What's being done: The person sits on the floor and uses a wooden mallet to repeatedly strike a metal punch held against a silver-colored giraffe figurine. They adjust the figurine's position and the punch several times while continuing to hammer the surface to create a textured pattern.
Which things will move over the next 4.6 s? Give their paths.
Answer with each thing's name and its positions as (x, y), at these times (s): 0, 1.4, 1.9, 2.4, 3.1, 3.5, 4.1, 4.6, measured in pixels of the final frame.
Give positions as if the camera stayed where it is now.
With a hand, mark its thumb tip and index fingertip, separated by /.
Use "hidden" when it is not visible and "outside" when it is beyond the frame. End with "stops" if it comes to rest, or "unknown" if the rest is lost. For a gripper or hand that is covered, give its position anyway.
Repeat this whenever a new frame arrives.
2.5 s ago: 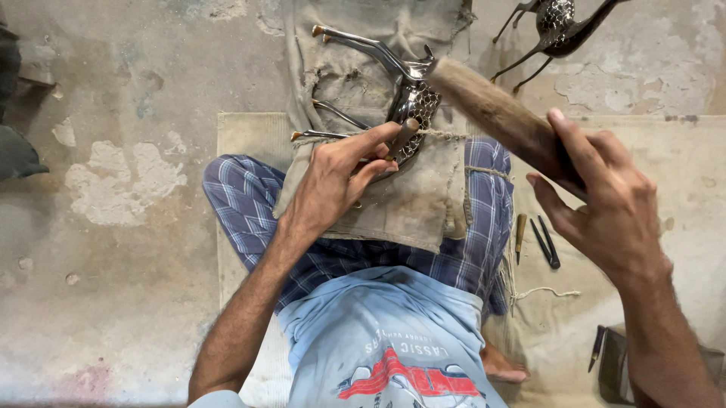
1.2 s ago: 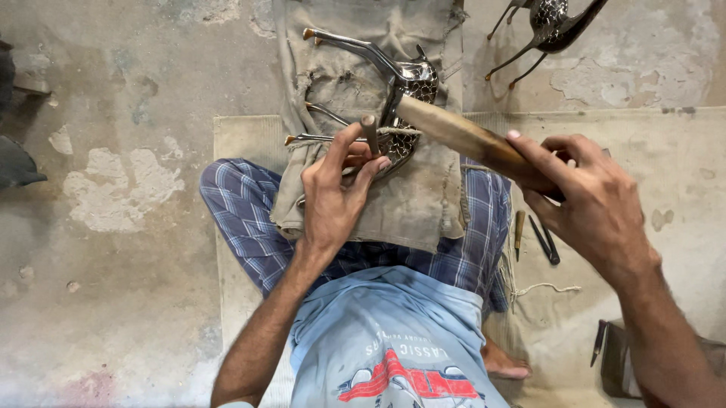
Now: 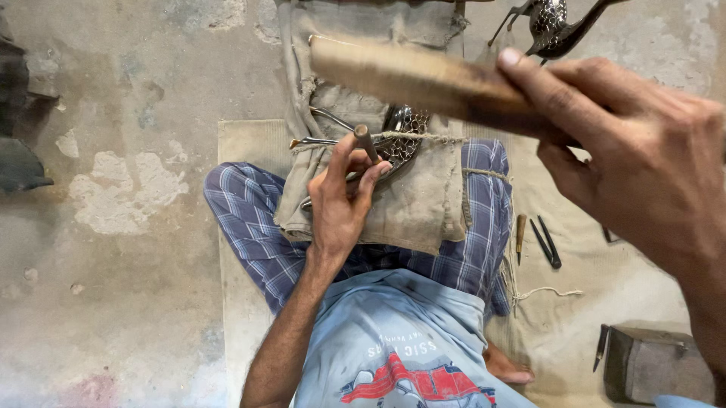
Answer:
wooden mallet stick: (465, 93) (489, 125) (520, 141) (529, 146) (568, 203) (558, 206) (548, 211) (416, 300)
metal punch: (368, 145) (371, 147) (376, 154) (321, 149) (335, 154) (337, 154) (333, 152) (366, 136)
left hand: (381, 166)/(362, 130) (381, 168)/(364, 131) (377, 167)/(369, 135) (347, 164)/(315, 124) (337, 164)/(338, 127) (339, 160)/(336, 134) (338, 160)/(331, 138) (394, 165)/(370, 136)
right hand: (546, 138)/(503, 73) (552, 151)/(508, 103) (548, 152)/(525, 117) (553, 183)/(561, 141) (496, 216)/(525, 199) (487, 218)/(514, 200) (478, 221)/(500, 205) (438, 318)/(423, 289)

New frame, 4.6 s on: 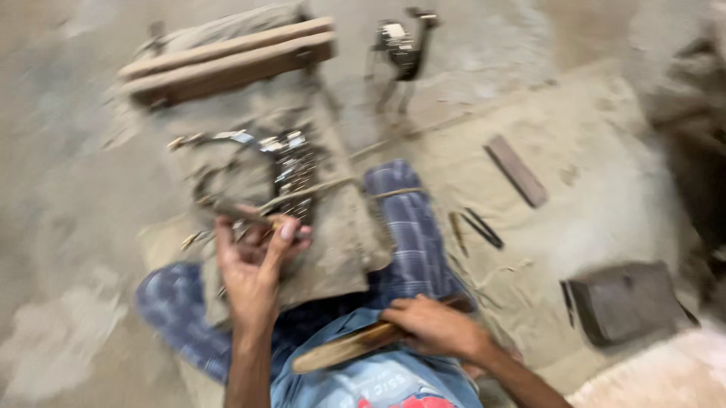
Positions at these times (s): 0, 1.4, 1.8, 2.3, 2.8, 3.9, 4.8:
wooden mallet stick: (374, 337) (549, 316) stops
metal punch: (252, 215) (436, 247) stops
metal toolbox with hinged lid: (626, 303) (622, 285) (648, 289) stops
left hand: (287, 230)/(258, 212) (434, 267)/(435, 246) stops
right hand: (407, 342)/(383, 320) (590, 287)/(586, 289) (574, 260)/(598, 252) (578, 273)/(580, 255) (586, 278)/(595, 265) (595, 278)/(606, 264) (580, 256)/(591, 256)

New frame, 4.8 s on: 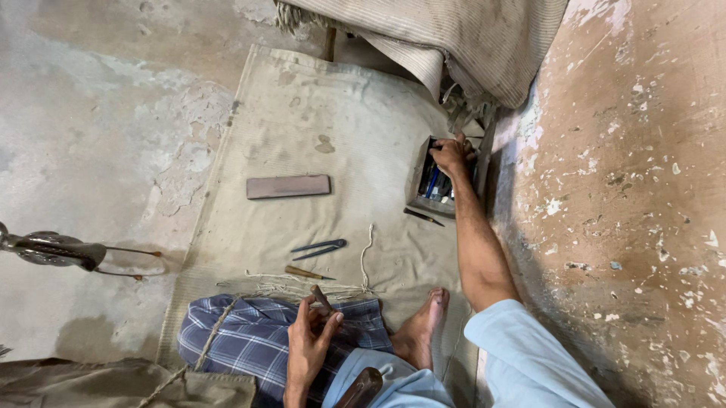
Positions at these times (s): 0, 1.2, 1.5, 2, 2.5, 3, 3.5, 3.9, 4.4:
beige square pad: (443, 177) (443, 177) (443, 177) (443, 177) (445, 182) (437, 172) (457, 145) (465, 141) (440, 172)
thin dark metal tool: hidden (432, 170) (447, 162) (433, 157) (459, 150) (442, 145) stops
right hand: (426, 154)/(432, 144) (441, 153)/(446, 146) (458, 131)/(459, 128) (433, 175)/(430, 171) (452, 170)/(451, 159) (462, 199)/(444, 161) (491, 141)/(489, 128) (496, 135)/(497, 119) (448, 171)/(455, 163)

